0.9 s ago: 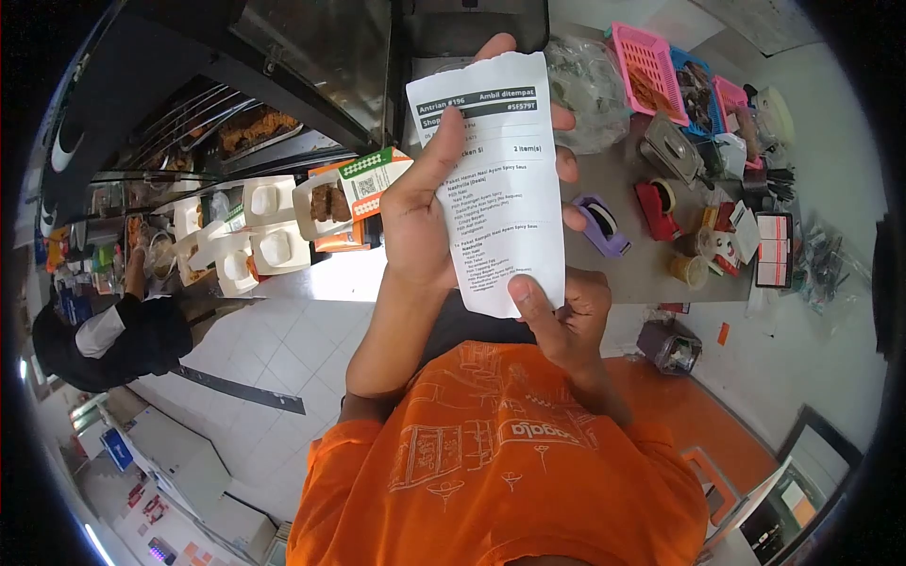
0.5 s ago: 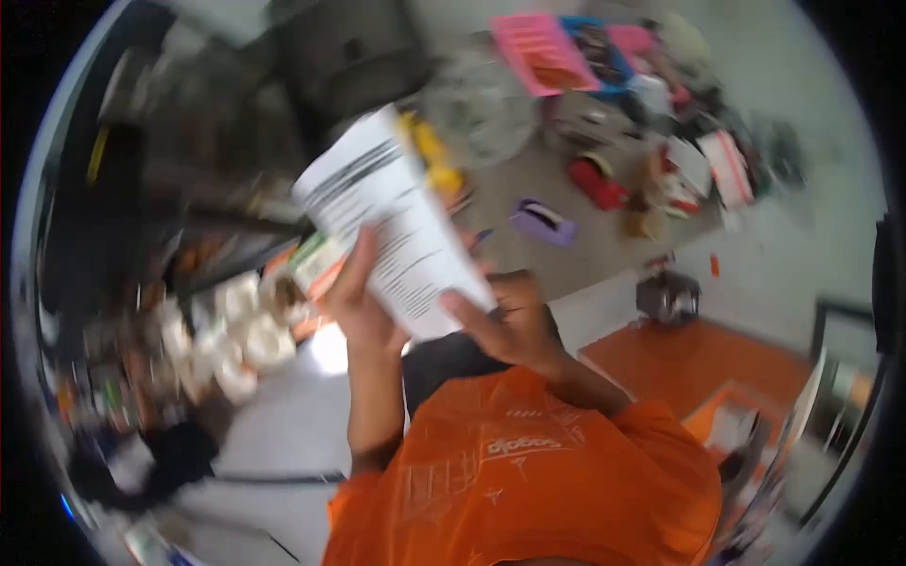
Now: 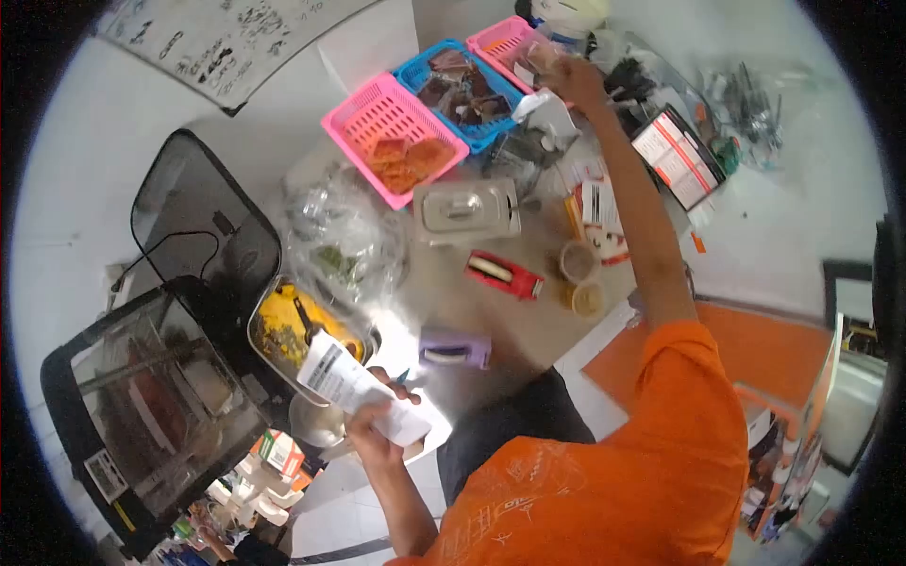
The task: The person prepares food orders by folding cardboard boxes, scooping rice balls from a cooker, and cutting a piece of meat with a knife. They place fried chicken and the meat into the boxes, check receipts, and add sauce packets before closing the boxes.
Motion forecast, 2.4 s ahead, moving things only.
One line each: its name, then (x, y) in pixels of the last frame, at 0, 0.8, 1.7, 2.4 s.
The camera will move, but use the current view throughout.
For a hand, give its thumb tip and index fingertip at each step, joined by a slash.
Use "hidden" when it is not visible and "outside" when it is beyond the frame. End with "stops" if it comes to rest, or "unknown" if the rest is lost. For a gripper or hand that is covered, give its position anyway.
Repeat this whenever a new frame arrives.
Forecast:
white printed receipt: (361, 388) (432, 376) (366, 472) (388, 446)
blue pen: (401, 378) (401, 378) hidden (448, 457)
left hand: (376, 405)/(346, 350) (444, 392)/(433, 360) (366, 467)/(372, 461) (398, 457)/(373, 452)
right hand: (549, 71)/(549, 67) (544, 44)/(540, 39) (389, 397)/(383, 388) (448, 471)/(441, 463)

